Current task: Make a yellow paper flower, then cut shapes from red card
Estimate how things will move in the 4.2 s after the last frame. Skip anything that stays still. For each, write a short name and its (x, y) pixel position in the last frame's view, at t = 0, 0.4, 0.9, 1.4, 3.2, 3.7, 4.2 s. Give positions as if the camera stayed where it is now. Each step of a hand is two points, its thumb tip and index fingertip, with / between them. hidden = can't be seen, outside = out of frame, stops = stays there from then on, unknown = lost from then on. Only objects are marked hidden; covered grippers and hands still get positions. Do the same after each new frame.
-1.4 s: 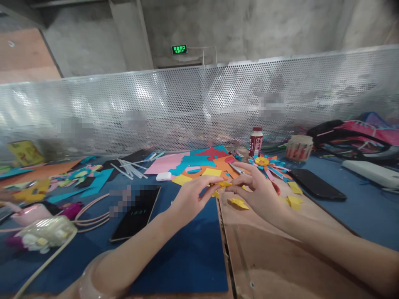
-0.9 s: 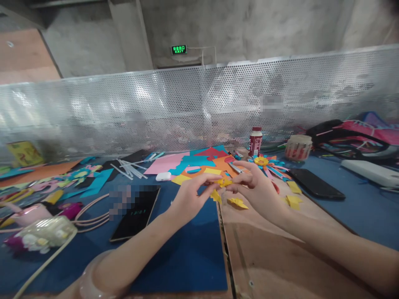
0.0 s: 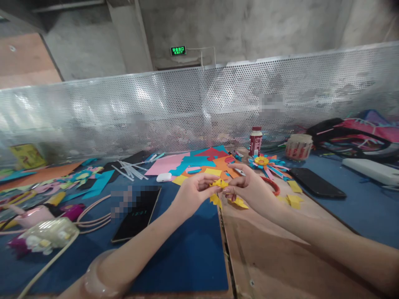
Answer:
chain of folded yellow paper petals: (217, 194) (216, 195) (215, 196) (208, 187) (190, 198) stops
folded yellow paper petal: (223, 184) (222, 186) (222, 188) hidden (209, 213) stops
yellow hot glue gun: (14, 193) (14, 193) (14, 193) (14, 193) (14, 193) (127, 110) (242, 162)
left hand: (219, 189)/(219, 180) (219, 189)/(219, 181) (219, 189)/(214, 175) (208, 178)/(204, 168) unknown
right hand: (225, 188)/(227, 169) (224, 190)/(225, 169) (222, 193)/(222, 168) (227, 177)/(222, 178) (229, 186)/(222, 189) (228, 180)/(222, 181) (228, 164)/(215, 169)

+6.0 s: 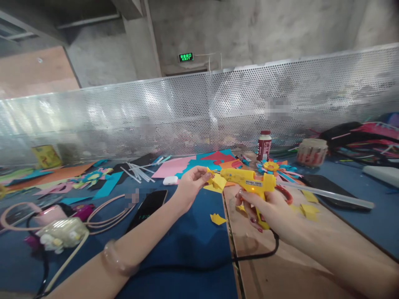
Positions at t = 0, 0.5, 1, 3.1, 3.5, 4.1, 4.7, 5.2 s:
chain of folded yellow paper petals: (216, 180) (215, 179) (215, 180) (196, 149) (188, 149) (205, 181) (217, 187) (219, 191)
folded yellow paper petal: (218, 219) (218, 219) (218, 219) (218, 219) (218, 219) (220, 212) (227, 187) (226, 186)
yellow hot glue gun: (251, 182) (251, 183) (252, 184) (100, 196) stops
left hand: (212, 174)/(208, 173) (211, 174)/(207, 172) (211, 174)/(207, 173) (192, 137)/(194, 134) (185, 144)/(185, 143) (205, 175)/(204, 173) (215, 182)/(213, 181) (219, 186)/(215, 184)

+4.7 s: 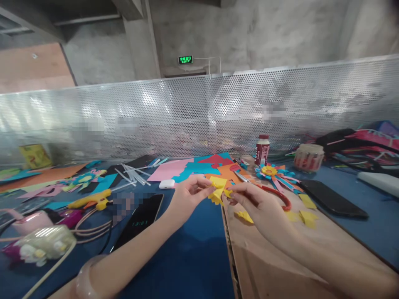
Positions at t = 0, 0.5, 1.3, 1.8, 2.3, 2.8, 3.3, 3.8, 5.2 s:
chain of folded yellow paper petals: (217, 194) (218, 199) (220, 203) (220, 206) (221, 204) (224, 205) (222, 205) (222, 205) (219, 194)
left hand: (214, 189)/(212, 187) (218, 193)/(215, 190) (220, 196)/(217, 193) (220, 198)/(218, 194) (220, 196)/(218, 194) (221, 199)/(221, 195) (220, 198)/(216, 197) (220, 197)/(217, 197) (214, 192)/(217, 190)
right hand: (235, 193)/(230, 195) (233, 195)/(240, 184) (233, 195)/(241, 183) (231, 195)/(240, 185) (226, 201)/(224, 193) (228, 199)/(228, 203) (225, 201)/(224, 198) (224, 199)/(222, 195) (231, 198)/(234, 196)

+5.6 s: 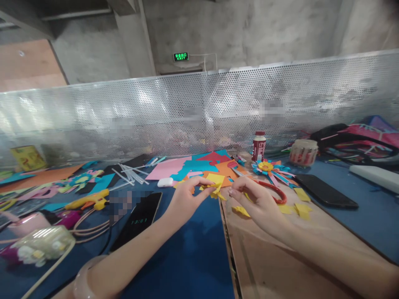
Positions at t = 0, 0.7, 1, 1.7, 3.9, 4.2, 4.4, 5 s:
chain of folded yellow paper petals: (216, 192) (216, 191) (215, 192) (215, 192) (154, 133) (147, 136) (142, 136) (179, 163)
yellow hot glue gun: (90, 199) (90, 199) (90, 199) (90, 199) hidden hidden (161, 149) (187, 150)
left hand: (213, 188)/(214, 186) (212, 187)/(213, 185) (213, 187)/(213, 185) (212, 188)/(213, 185) (144, 130)/(144, 127) (138, 133)/(137, 129) (130, 131)/(134, 128) (178, 160)/(178, 157)

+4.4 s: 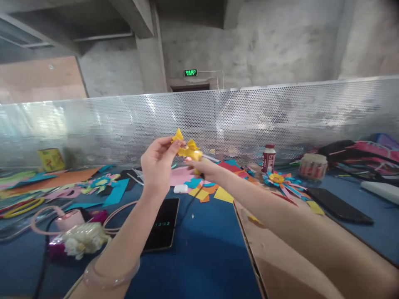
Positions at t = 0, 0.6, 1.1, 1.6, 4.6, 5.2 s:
chain of folded yellow paper petals: (185, 146) (205, 170) (205, 169) (211, 173) (239, 187) (225, 170)
yellow hot glue gun: (195, 157) (253, 162) (249, 170) (248, 174) (185, 175) (116, 197)
left hand: (179, 142)/(178, 140) (204, 168)/(203, 164) (203, 166)/(200, 163) (209, 172)/(206, 163) (232, 179)/(233, 166) (219, 165)/(220, 153)
right hand: (184, 162)/(185, 164) (241, 183)/(237, 172) (238, 184)/(232, 182) (238, 182)/(239, 192) (210, 167)/(207, 167) unknown

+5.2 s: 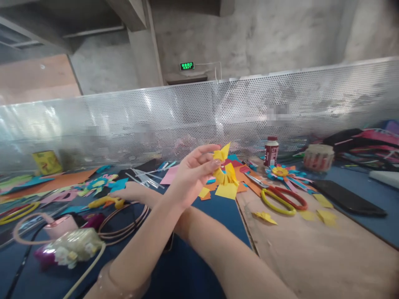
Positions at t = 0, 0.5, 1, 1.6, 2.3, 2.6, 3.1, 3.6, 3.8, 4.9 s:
chain of folded yellow paper petals: (225, 167) (217, 172) (231, 194) (247, 216) (251, 228) (254, 244) (255, 242) (254, 231) (250, 213) (254, 209)
left hand: (218, 161)/(218, 148) (215, 167)/(216, 160) (229, 188)/(227, 180) (244, 207)/(245, 196) (247, 218)/(249, 203) (253, 237)/(257, 213) (254, 235)/(258, 209) (252, 224)/(253, 198) (245, 208)/(244, 187) (250, 206)/(246, 190)

